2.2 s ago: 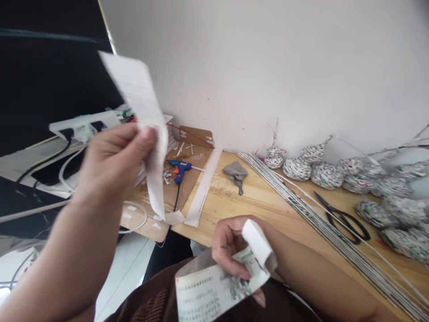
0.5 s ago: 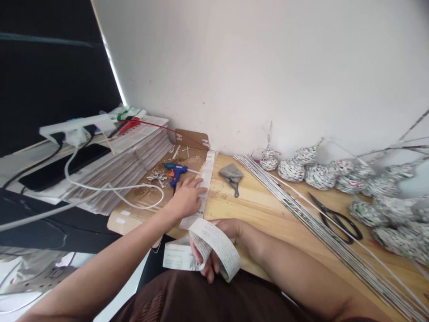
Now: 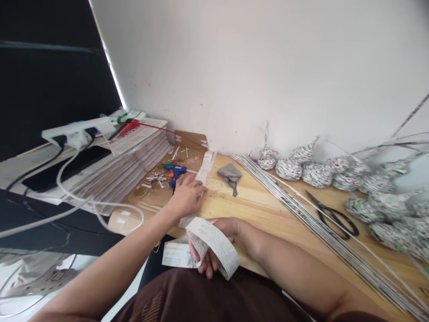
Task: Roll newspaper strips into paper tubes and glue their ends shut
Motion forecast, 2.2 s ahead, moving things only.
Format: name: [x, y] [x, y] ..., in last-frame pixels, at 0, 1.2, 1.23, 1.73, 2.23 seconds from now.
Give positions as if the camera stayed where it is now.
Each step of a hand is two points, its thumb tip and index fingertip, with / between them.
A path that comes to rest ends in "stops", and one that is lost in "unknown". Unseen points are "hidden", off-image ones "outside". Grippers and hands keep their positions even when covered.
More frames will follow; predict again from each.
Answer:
bunch of newspaper strips: [212, 238] [196, 209] [196, 209] [206, 206] [215, 212]
left hand: [199, 197]/[208, 190] [190, 203]/[204, 206] [192, 206]/[204, 208] [197, 230]/[200, 237] [196, 243]/[195, 254]
right hand: [205, 248]/[197, 261] [205, 198]/[204, 186] [205, 199]/[204, 185] [228, 175]/[224, 161] [242, 163]/[241, 154]

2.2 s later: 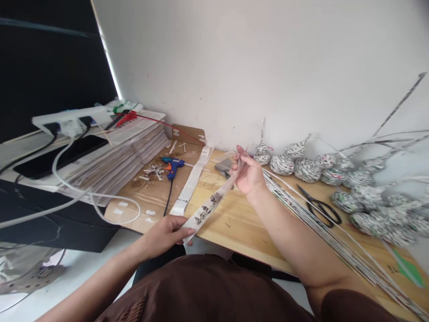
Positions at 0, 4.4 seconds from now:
bunch of newspaper strips: [213, 201] [158, 220]
left hand: [195, 230]/[193, 241] [134, 220]/[152, 219]
right hand: [240, 155]/[239, 147] [199, 271]/[193, 274]

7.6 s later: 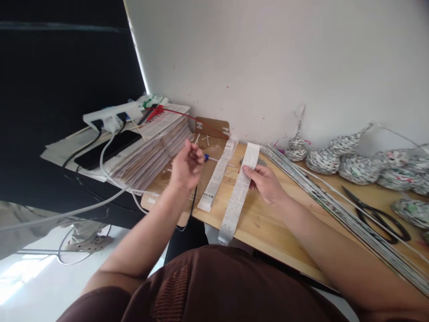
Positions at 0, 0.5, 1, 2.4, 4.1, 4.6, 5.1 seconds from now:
bunch of newspaper strips: [238, 195] [239, 194] [236, 193] [232, 199] stops
small grey cloth: [260, 164] [260, 164] [260, 164] hidden hidden [244, 155] [244, 157]
left hand: [189, 140]/[194, 150] [248, 159]/[248, 164] [246, 157]/[242, 159] [245, 164]/[249, 167] [250, 167]/[252, 171] [249, 167]/[250, 169] [250, 170]/[251, 174]
right hand: [243, 167]/[243, 175] [244, 167]/[240, 172] [262, 161]/[261, 157] [245, 170]/[249, 158] [247, 167]/[248, 168] [260, 152]/[253, 151] [249, 162]/[246, 162]

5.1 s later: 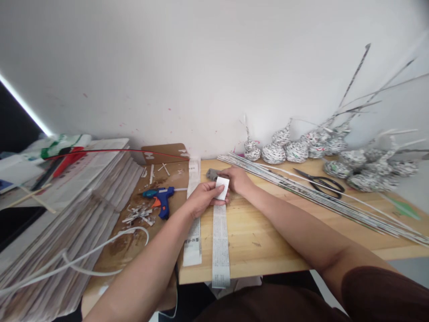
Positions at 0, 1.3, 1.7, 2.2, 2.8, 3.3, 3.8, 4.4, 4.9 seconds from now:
small grey cloth: [213, 174] [229, 188] stops
left hand: [226, 187]/[228, 189] [217, 177]/[219, 176] [217, 175]/[221, 177] [221, 178]/[225, 178] [225, 181]/[227, 184] [225, 182]/[229, 184] [226, 184]/[229, 186] stops
right hand: [220, 177]/[216, 178] [219, 168]/[214, 168] [222, 159]/[218, 172] [223, 178]/[217, 180] [223, 182]/[217, 182] [225, 180]/[220, 180] [225, 179]/[222, 181] [228, 173]/[222, 177] [226, 181]/[222, 183]

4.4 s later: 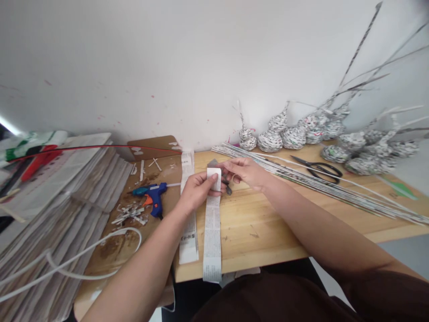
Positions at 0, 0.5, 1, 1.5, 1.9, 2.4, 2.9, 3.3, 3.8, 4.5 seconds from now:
right hand: [222, 164]/[216, 169] [220, 173]/[216, 176] [219, 172]/[217, 176] [218, 170]/[219, 176] [219, 172]/[218, 176] [219, 170]/[219, 175] [217, 171]/[222, 176] [221, 173]/[218, 178] [220, 170]/[218, 175] [218, 169]/[221, 177]

